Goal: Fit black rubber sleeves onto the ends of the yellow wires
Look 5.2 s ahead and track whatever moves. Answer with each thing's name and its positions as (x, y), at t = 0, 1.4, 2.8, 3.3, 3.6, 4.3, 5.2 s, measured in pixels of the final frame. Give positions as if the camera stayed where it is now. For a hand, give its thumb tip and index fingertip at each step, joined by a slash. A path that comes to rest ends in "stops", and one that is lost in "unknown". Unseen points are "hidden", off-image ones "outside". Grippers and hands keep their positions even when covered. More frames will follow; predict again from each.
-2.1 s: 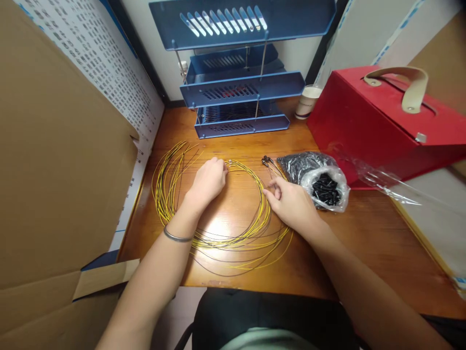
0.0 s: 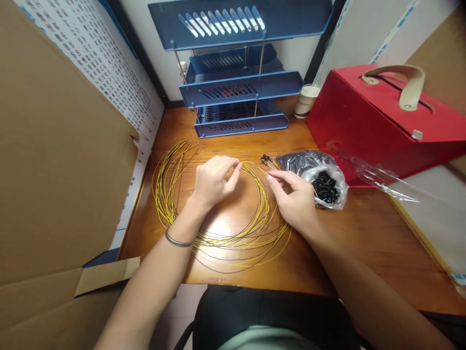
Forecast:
yellow wire: (255, 166) (251, 180) (250, 181) (225, 211) (245, 177) (251, 183) (201, 188)
left hand: (239, 166)/(238, 168) (247, 188)/(242, 187) (241, 181)/(240, 175) (248, 183)/(245, 183) (235, 172)/(232, 171) (252, 188)/(254, 187) (254, 186)/(258, 167)
right hand: (269, 178)/(264, 176) (257, 189)/(256, 187) (257, 188)/(258, 185) (255, 187)/(258, 180) (252, 193)/(253, 193) (254, 189)/(257, 182) (256, 190)/(258, 177)

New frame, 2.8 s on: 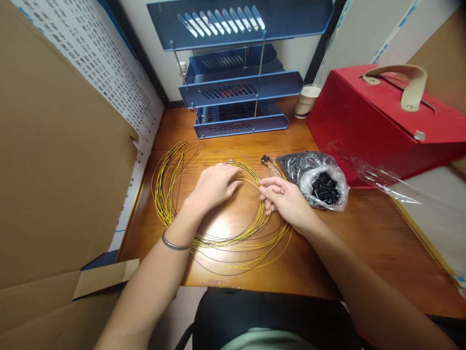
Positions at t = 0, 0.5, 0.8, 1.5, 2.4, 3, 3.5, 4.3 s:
yellow wire: (250, 182) (225, 212) (245, 178) (251, 184) (201, 189) (191, 192) (191, 188) (191, 184)
left hand: (241, 182)/(241, 175) (248, 184)/(245, 184) (235, 173)/(232, 172) (252, 189)/(255, 188) (254, 187)/(258, 168) (255, 184)/(250, 184) (260, 190)/(268, 176) (255, 183)/(259, 172)
right hand: (257, 189)/(258, 186) (256, 188)/(258, 181) (252, 194)/(253, 195) (255, 190)/(258, 183) (257, 191)/(258, 178) stops

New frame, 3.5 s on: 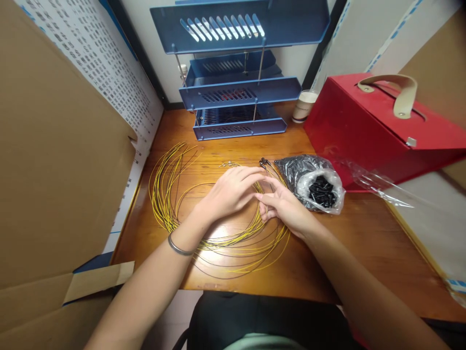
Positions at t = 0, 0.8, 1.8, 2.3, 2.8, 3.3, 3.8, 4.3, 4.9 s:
yellow wire: (189, 190) (189, 186) (187, 180) (187, 177) (186, 175) (186, 171) (182, 171) (178, 171) (168, 171)
left hand: (258, 193)/(266, 179) (254, 185)/(258, 175) (251, 184)/(255, 177) (255, 192)/(267, 182) (254, 189)/(252, 190) (256, 190)/(266, 177) (250, 186)/(252, 185) (256, 192)/(259, 193) (247, 182)/(248, 181)

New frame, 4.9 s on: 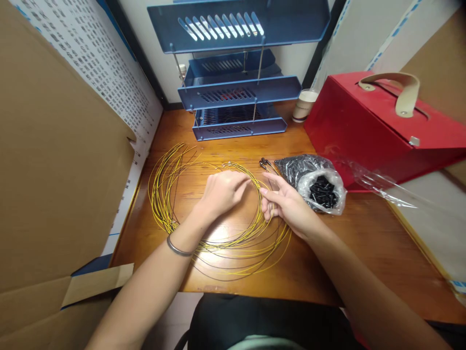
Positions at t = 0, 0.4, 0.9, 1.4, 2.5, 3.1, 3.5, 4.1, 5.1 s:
yellow wire: (167, 172) (156, 183) (149, 194) (145, 198) (137, 196) stops
left hand: (247, 183)/(248, 182) (234, 177)/(224, 179) (237, 181)/(231, 174) (244, 180)/(244, 180) (250, 184)/(256, 172) (246, 179)/(248, 176) (264, 194)/(265, 182) (263, 192)/(259, 190) (260, 187)/(258, 190)
right hand: (259, 189)/(261, 174) (264, 188)/(257, 178) (261, 190)/(256, 180) (261, 191)/(260, 175) (260, 191)/(260, 174) (274, 188)/(261, 182) (275, 175)/(270, 173) (261, 185)/(261, 190) (263, 184)/(264, 188)

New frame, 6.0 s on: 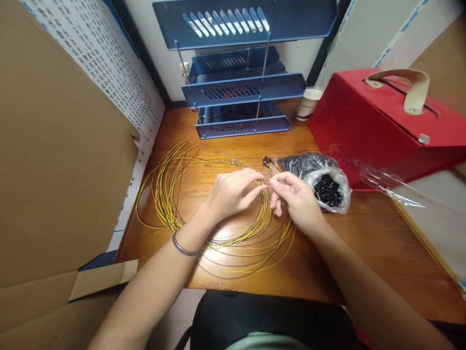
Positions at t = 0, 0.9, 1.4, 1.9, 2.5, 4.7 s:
left hand: (266, 188)/(264, 183) (261, 184)/(262, 184) (263, 187)/(265, 184) (261, 187)/(265, 187) (265, 190)/(263, 187) (339, 183)/(340, 193)
right hand: (269, 180)/(271, 185) (269, 181)/(270, 184) (270, 181)/(273, 186) (268, 183)/(269, 186) (270, 182)/(271, 186) (258, 189)/(264, 190)

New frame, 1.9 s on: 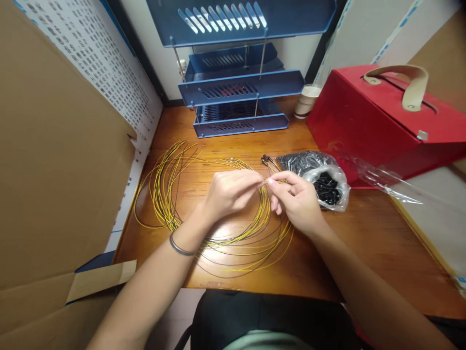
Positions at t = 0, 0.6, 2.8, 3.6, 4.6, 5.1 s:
black rubber sleeve: hidden hidden hidden (349, 165) (253, 178) (254, 177)
left hand: (259, 186)/(263, 186) (263, 189)/(261, 186) (338, 181)/(338, 191) (348, 166)/(341, 166) (257, 182)/(256, 178) (254, 179)/(263, 170)
right hand: (266, 181)/(267, 185) (268, 180)/(269, 185) (256, 188)/(262, 189) unknown

